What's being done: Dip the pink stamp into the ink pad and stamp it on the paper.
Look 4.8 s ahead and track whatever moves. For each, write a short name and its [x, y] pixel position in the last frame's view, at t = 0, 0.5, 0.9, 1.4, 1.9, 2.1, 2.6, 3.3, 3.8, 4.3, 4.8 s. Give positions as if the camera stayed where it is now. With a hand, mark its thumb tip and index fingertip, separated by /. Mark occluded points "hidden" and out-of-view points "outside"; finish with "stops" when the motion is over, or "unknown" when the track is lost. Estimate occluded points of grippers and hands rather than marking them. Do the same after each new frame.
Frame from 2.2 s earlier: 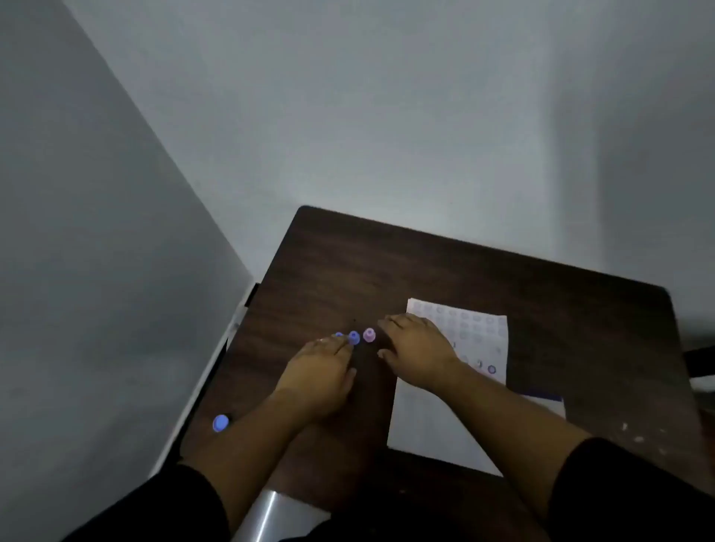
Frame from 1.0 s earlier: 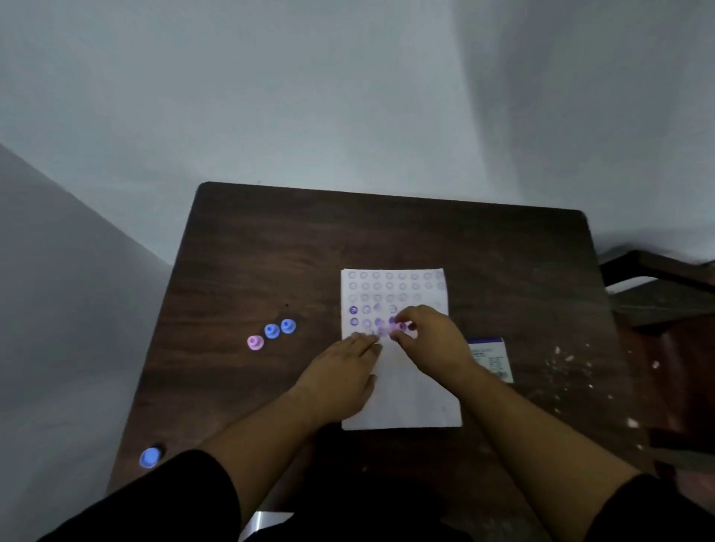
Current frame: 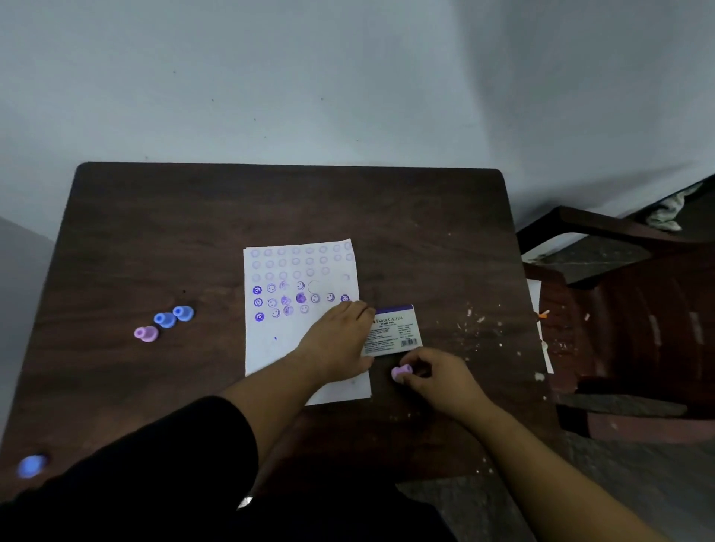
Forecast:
pink stamp: [401, 372] [405, 365] [413, 366] [400, 345] [377, 322] [374, 323] [373, 324] [355, 312] [330, 317] [315, 311] [317, 308]
ink pad box: [391, 331] [391, 327] [388, 320] [390, 317] [386, 308] stops
left hand: [375, 358]/[374, 308] [372, 303]/[369, 307] [351, 274]/[362, 275] [353, 288]/[356, 274] [273, 386]/[257, 338] [271, 396]/[253, 342] [265, 404]/[252, 350] [259, 405]/[254, 347] stops
right hand: [394, 374]/[399, 367] [397, 367]/[401, 357] [406, 367]/[410, 359] [395, 343]/[397, 339] [375, 317]/[383, 330] [371, 317]/[378, 326] [371, 318]/[378, 325] [356, 308]/[360, 316] [329, 314]/[333, 316] [312, 307]/[321, 309] [313, 305]/[324, 307]

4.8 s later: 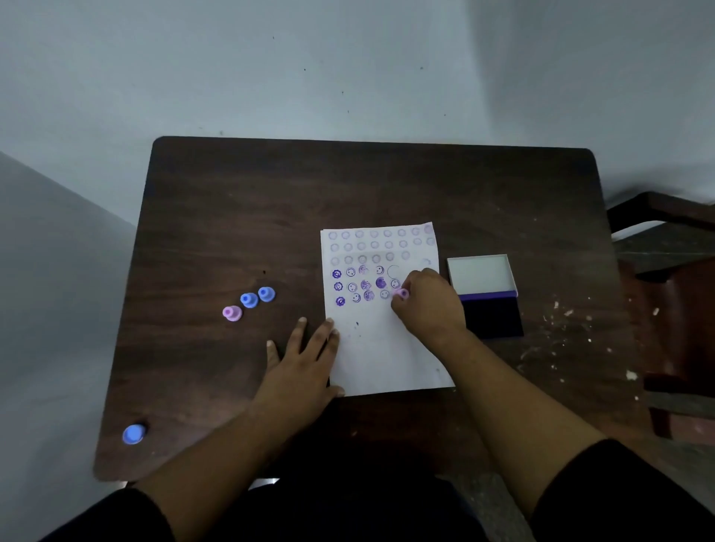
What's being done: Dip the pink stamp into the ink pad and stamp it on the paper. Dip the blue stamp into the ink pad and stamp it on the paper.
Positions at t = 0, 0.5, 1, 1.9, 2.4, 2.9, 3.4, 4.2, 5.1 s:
pink stamp: [401, 294] [399, 293] [399, 293] [356, 299] [301, 272] [305, 258] [286, 259] stops
blue stamp: [266, 294] [266, 294] [266, 294] [266, 294] [266, 294] [266, 294] [266, 294] [420, 285] [473, 306]
left hand: [343, 389]/[335, 331] [342, 390]/[334, 333] [343, 388]/[336, 331] [338, 389]/[330, 334] [332, 414]/[330, 354] stops
right hand: [396, 291]/[406, 293] [395, 293]/[405, 293] [395, 293]/[404, 292] [351, 304]/[348, 297] [290, 268]/[296, 271] [296, 257]/[300, 249] [279, 267]/[275, 253] [414, 282]/[425, 281] [473, 306]/[475, 307]

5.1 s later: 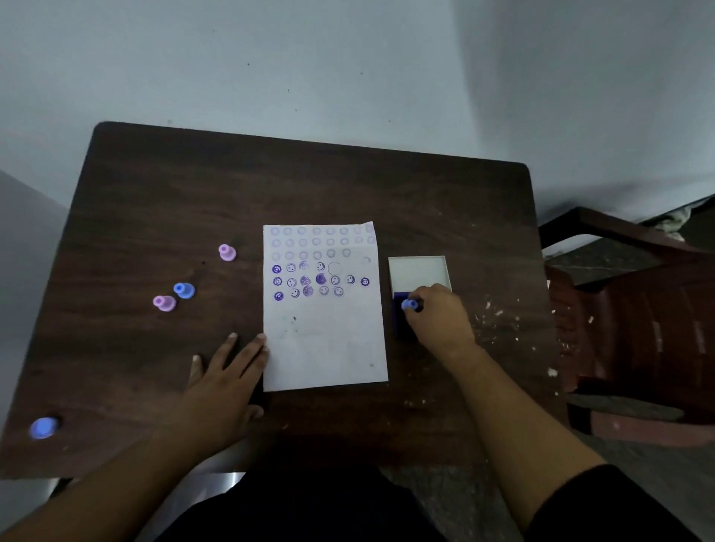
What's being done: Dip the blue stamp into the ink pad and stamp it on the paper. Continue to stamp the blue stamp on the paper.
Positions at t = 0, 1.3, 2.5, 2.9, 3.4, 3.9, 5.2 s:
blue stamp: [410, 304] [356, 290] [356, 288] [360, 257] [251, 241] [246, 246] [244, 245]
blue stamp: [184, 289] [184, 289] [184, 289] [184, 289] [184, 289] [184, 289] [385, 299]
right hand: [409, 303]/[411, 305] [350, 289]/[357, 285] [351, 287]/[360, 285] [356, 258]/[359, 257] [251, 246]/[249, 243] [243, 252]/[243, 239] [379, 298]/[383, 293]

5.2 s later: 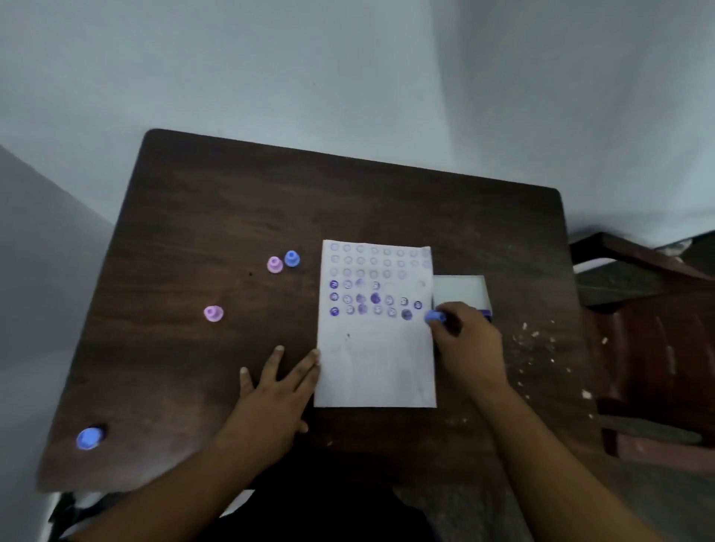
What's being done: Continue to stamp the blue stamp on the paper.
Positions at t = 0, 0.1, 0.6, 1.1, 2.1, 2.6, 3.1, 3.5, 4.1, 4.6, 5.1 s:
blue stamp: [435, 317] [464, 324] [434, 331] [447, 334] [462, 327] [461, 323] [423, 308] [420, 309] [458, 288] [328, 281] [253, 275]
left hand: [300, 428]/[316, 364] [303, 428]/[316, 362] [307, 426]/[319, 361] [306, 429]/[325, 362] [301, 426]/[325, 364] [302, 426]/[325, 364] [301, 427]/[324, 364] [300, 424]/[324, 364] [300, 426]/[323, 362] [299, 427]/[323, 363] [311, 408]/[323, 359]
right hand: [430, 317]/[433, 312] [461, 323]/[464, 318] [434, 332]/[432, 322] [448, 332]/[446, 326] [464, 326]/[461, 322] [461, 321]/[459, 320] [419, 308]/[423, 301] [417, 309]/[423, 303] [460, 290]/[458, 287] [321, 281]/[325, 274] [253, 276]/[257, 276]

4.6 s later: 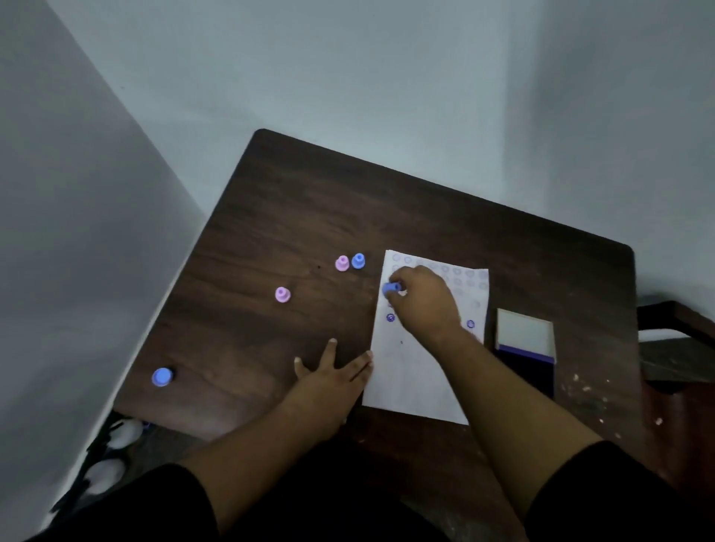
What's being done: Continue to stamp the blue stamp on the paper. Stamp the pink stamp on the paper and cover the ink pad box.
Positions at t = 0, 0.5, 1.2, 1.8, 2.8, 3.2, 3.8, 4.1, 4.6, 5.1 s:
blue stamp: [391, 288] [325, 268] stops
pink stamp: [283, 294] [283, 294] [280, 296] [491, 353] [517, 371] [426, 336] [390, 334] [389, 335] [424, 299] [333, 289]
left hand: [337, 418]/[370, 363] [351, 403]/[371, 360] [356, 402]/[364, 364] [338, 417]/[370, 365] [336, 416]/[370, 364] [335, 418]/[369, 364] [338, 418]/[370, 363] [342, 418]/[372, 364] [341, 413]/[369, 362] [346, 408]/[370, 360]
right hand: [387, 287]/[390, 281] [326, 269]/[329, 270] [281, 294]/[276, 291] [492, 350]/[490, 350] [517, 372]/[525, 370] [422, 336]/[425, 332] [387, 332]/[390, 325] [386, 337]/[395, 319] [423, 302]/[428, 298] [334, 284]/[336, 290]

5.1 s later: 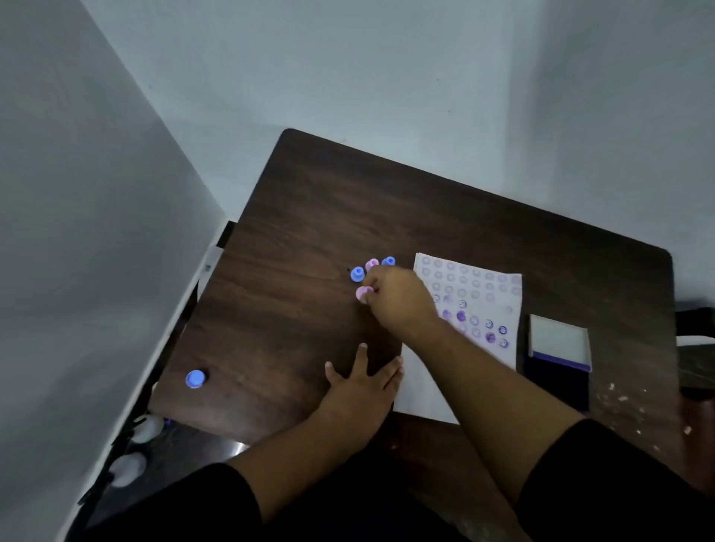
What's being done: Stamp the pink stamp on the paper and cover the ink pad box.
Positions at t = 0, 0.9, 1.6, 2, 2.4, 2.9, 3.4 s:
pink stamp: [364, 294] [341, 292] stops
ink pad box: [559, 360] [559, 360] [559, 360] [560, 363] [570, 374] [560, 385] [557, 383]
left hand: [376, 414]/[400, 366] [382, 414]/[397, 368] [364, 423]/[399, 370] [369, 423]/[405, 368] [365, 421]/[404, 371] [361, 422]/[402, 372] [373, 427]/[406, 370]
right hand: [366, 289]/[367, 295] [342, 293]/[342, 281] [600, 336]/[601, 342] [594, 354]/[597, 358] [601, 365]/[605, 352] [600, 408]/[591, 386] [595, 411]/[587, 383]

